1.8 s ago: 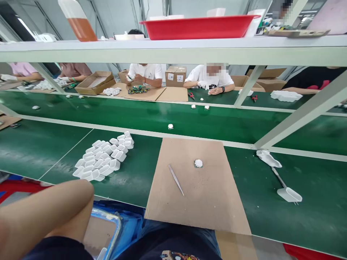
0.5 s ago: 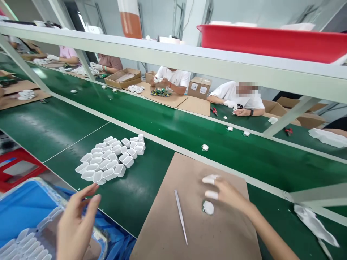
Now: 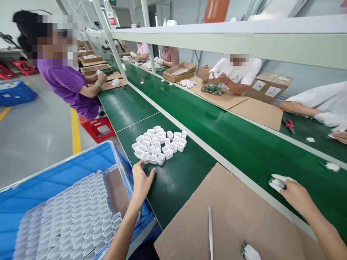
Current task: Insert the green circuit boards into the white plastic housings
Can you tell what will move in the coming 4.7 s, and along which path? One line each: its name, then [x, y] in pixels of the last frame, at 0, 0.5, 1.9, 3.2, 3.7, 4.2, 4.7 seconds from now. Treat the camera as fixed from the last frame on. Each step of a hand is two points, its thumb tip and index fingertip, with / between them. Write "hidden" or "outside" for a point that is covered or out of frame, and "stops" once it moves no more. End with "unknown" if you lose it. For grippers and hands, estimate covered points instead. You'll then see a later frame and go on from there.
white plastic housing: [152, 159] [153, 163] [266, 247] outside outside outside outside
green circuit board with white cap: [270, 243] outside outside hidden outside outside outside
left hand: [152, 168]/[144, 161] [157, 166]/[152, 156] [252, 245]/[268, 233] outside outside outside outside

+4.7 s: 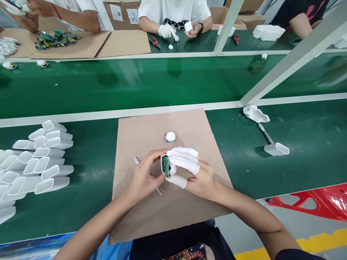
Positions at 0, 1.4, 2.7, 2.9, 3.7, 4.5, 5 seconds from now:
white plastic housing: [165, 165] [165, 171] [168, 170] [169, 170] [166, 171] [161, 174] [162, 178]
green circuit board with white cap: [168, 168] [168, 175] [169, 173] [170, 172] [167, 172] [162, 174] [163, 179]
left hand: [166, 169]/[168, 152] [167, 172]/[169, 157] [168, 167]/[169, 161] [168, 167]/[170, 161] [169, 171]/[167, 156] [164, 182]/[166, 157] [166, 180]/[171, 171]
right hand: [169, 174]/[170, 160] [170, 185]/[169, 170] [166, 188]/[165, 149] [166, 186]/[165, 152] [173, 170]/[164, 153] [176, 173]/[173, 173] [174, 180]/[166, 183]

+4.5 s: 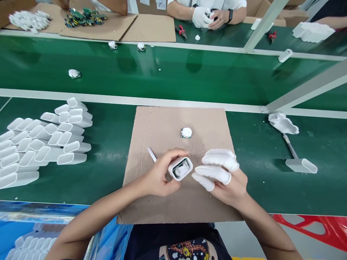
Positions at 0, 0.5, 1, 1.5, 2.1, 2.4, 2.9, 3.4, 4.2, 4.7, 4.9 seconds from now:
white plastic housing: [181, 168] [180, 173] [179, 170] [181, 168] [181, 172] [181, 174] [180, 175] [179, 175] [179, 166] stops
green circuit board with white cap: [182, 169] [182, 174] [181, 171] [184, 169] [184, 174] [184, 176] [183, 176] [182, 177] [181, 167] stops
left hand: [181, 177]/[188, 152] [183, 175]/[191, 168] [181, 170]/[189, 165] [181, 169]/[190, 162] [185, 175]/[191, 166] [184, 178]/[192, 167] [181, 174]/[190, 169] [181, 175]/[189, 169] [179, 174]/[188, 157] [181, 175]/[190, 153] [184, 184]/[191, 151]
right hand: [197, 171]/[197, 171] [192, 177]/[186, 179] [193, 172]/[186, 176] [190, 176]/[183, 176] [192, 177]/[185, 179] [193, 178]/[187, 183] [191, 178]/[187, 182] [191, 173]/[192, 179] [199, 173]/[198, 177] [198, 166]/[192, 153] [199, 166]/[188, 159]

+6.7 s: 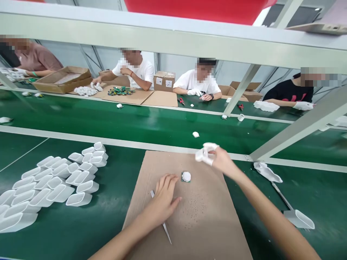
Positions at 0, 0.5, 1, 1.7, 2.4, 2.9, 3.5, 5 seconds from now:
white plastic housing: [209, 149] [216, 144] [223, 147] [243, 153] stops
white plastic housing: [79, 199] [79, 199] [79, 199] [170, 205] [182, 212] [183, 209] [183, 208] [178, 205]
green circuit board with white cap: [196, 134] [196, 134] [204, 147] [197, 239] [191, 204] [191, 203] [192, 203] [179, 199]
left hand: [177, 196]/[181, 180] [107, 192]/[106, 184] [70, 211]/[61, 202] [165, 212]/[175, 195] [180, 214]/[188, 191] [179, 212]/[188, 187] [180, 212]/[188, 187] [179, 210]/[187, 190]
right hand: [203, 157]/[202, 153] [204, 138]/[205, 134] [205, 142]/[211, 144] [193, 213]/[193, 196] [194, 222]/[194, 207] [191, 220]/[193, 207] [191, 216]/[192, 205] [189, 214]/[189, 206]

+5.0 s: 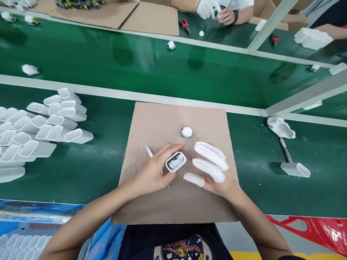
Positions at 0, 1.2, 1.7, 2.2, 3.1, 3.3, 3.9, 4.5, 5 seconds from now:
white plastic housing: [176, 162] [173, 173] [172, 168] [171, 166] [171, 175] [171, 177] [172, 178] [173, 173] [171, 163]
green circuit board with white cap: [176, 162] [179, 173] [177, 168] [176, 167] [176, 177] [176, 179] [179, 179] [180, 174] [177, 164]
left hand: [177, 166]/[188, 147] [171, 178]/[181, 160] [170, 172]/[178, 156] [171, 171]/[172, 157] [167, 181]/[179, 159] [166, 183]/[181, 162] [169, 180]/[183, 166] [175, 174]/[181, 162] [175, 167]/[174, 155]
right hand: [188, 171]/[189, 164] [188, 175]/[184, 178] [188, 172]/[178, 175] [188, 176]/[186, 170] [189, 179]/[184, 181] [188, 182]/[182, 183] [189, 178]/[181, 184] [188, 171]/[186, 179] [186, 174]/[174, 169]

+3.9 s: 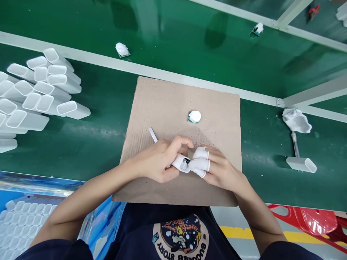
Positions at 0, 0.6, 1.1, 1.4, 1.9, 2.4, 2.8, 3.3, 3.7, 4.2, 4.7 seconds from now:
white plastic housing: [182, 163] [184, 158] [182, 147] [183, 154] [182, 155] [184, 161] [186, 158] hidden [255, 43] [327, 29] [327, 29]
green circuit board with white cap: [185, 164] [187, 159] [184, 148] [185, 155] [184, 157] [185, 164] [188, 161] hidden hidden hidden hidden
white plastic housing: [73, 109] [73, 109] [73, 109] [73, 109] [73, 109] [73, 109] [73, 109] [73, 109] [73, 109] [81, 114] [149, 116]
green circuit board with white cap: [123, 50] [123, 50] [123, 50] [123, 50] [123, 50] [123, 50] [123, 50] [123, 50] [123, 50] [240, 54] hidden
left hand: [174, 165]/[191, 151] [181, 160]/[189, 146] [181, 152]/[183, 139] [180, 159]/[183, 143] [181, 156]/[183, 150] [184, 159]/[183, 161] [186, 161]/[191, 157] [148, 138]/[161, 129] [54, 130]/[56, 120] [68, 116]/[70, 111] [145, 118]/[146, 108]
right hand: [195, 164]/[187, 169] [196, 157]/[193, 165] [193, 160]/[182, 154] [197, 157]/[197, 155] [198, 156]/[196, 156] [202, 166]/[191, 168] [196, 164]/[191, 158] [223, 73]/[224, 74] [227, 72]/[229, 68] [215, 76]/[216, 74] [211, 122]/[208, 104]

